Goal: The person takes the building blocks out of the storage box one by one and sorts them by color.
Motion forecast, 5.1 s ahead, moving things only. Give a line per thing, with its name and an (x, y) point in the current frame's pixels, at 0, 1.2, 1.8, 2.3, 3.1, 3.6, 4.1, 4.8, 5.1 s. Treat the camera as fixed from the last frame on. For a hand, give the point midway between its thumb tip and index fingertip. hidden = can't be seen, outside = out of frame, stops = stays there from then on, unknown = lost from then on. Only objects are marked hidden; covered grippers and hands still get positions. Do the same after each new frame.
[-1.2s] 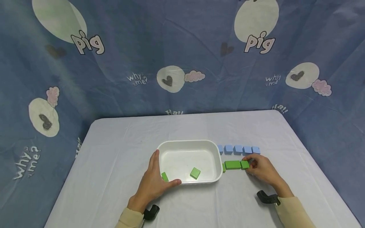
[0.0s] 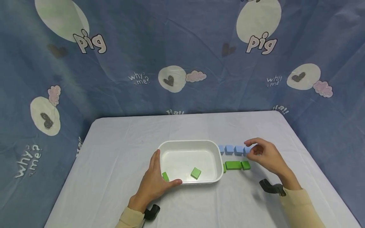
right hand: (240, 150) (215, 140) (204, 142) (197, 146) (188, 158) (187, 160) (190, 173) (193, 174) (193, 174)

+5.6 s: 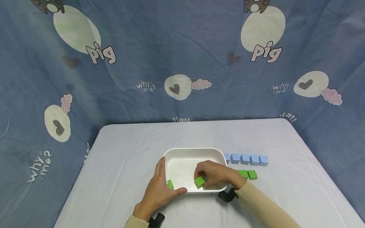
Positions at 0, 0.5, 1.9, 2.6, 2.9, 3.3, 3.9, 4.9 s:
green cube block: (200, 182) (199, 174) (232, 160) (256, 162) (264, 163) (265, 169) (263, 174) (261, 175)
right hand: (196, 182) (195, 175) (224, 162) (247, 163) (255, 165) (257, 170) (256, 175) (254, 163)

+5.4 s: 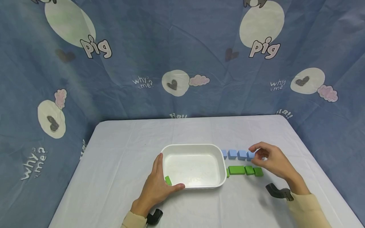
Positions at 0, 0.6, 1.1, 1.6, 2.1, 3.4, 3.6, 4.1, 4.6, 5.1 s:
right hand: (244, 156) (232, 149) (220, 146) (214, 145) (208, 142) (188, 146) (186, 147) (180, 149) (178, 148) (172, 149)

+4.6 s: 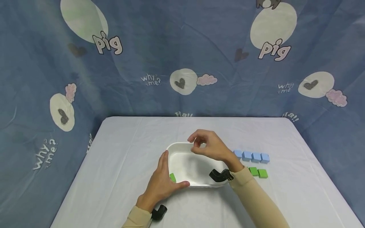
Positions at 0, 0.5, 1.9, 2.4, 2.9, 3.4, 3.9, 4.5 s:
green cube block: (172, 178) (172, 178) (172, 178) (175, 179) (173, 177) (176, 168) (184, 162) (204, 156)
right hand: (185, 146) (179, 147) (167, 176) (171, 180) (170, 179) (173, 170) (180, 164) (198, 157)

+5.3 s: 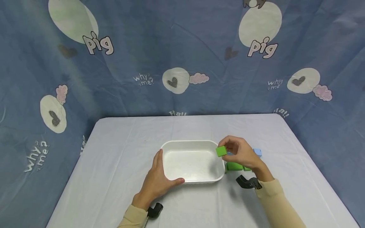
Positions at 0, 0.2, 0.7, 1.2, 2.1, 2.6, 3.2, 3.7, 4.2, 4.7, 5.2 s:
green cube block: (221, 151) (225, 152) (236, 160) (239, 165) (234, 167) (237, 161) (231, 158) (229, 157) stops
right hand: (215, 153) (218, 154) (229, 161) (233, 166) (228, 169) (231, 162) (225, 158) stops

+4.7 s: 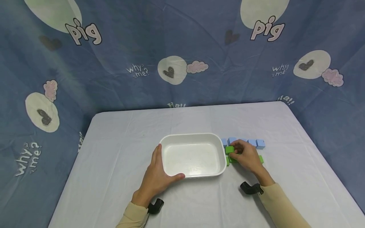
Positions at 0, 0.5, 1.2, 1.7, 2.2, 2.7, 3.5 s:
green cube block: (229, 149) (229, 150) (239, 147) (254, 148) (268, 153) (269, 157) (267, 159)
right hand: (224, 150) (225, 150) (234, 148) (247, 148) (260, 153) (262, 158) (263, 150)

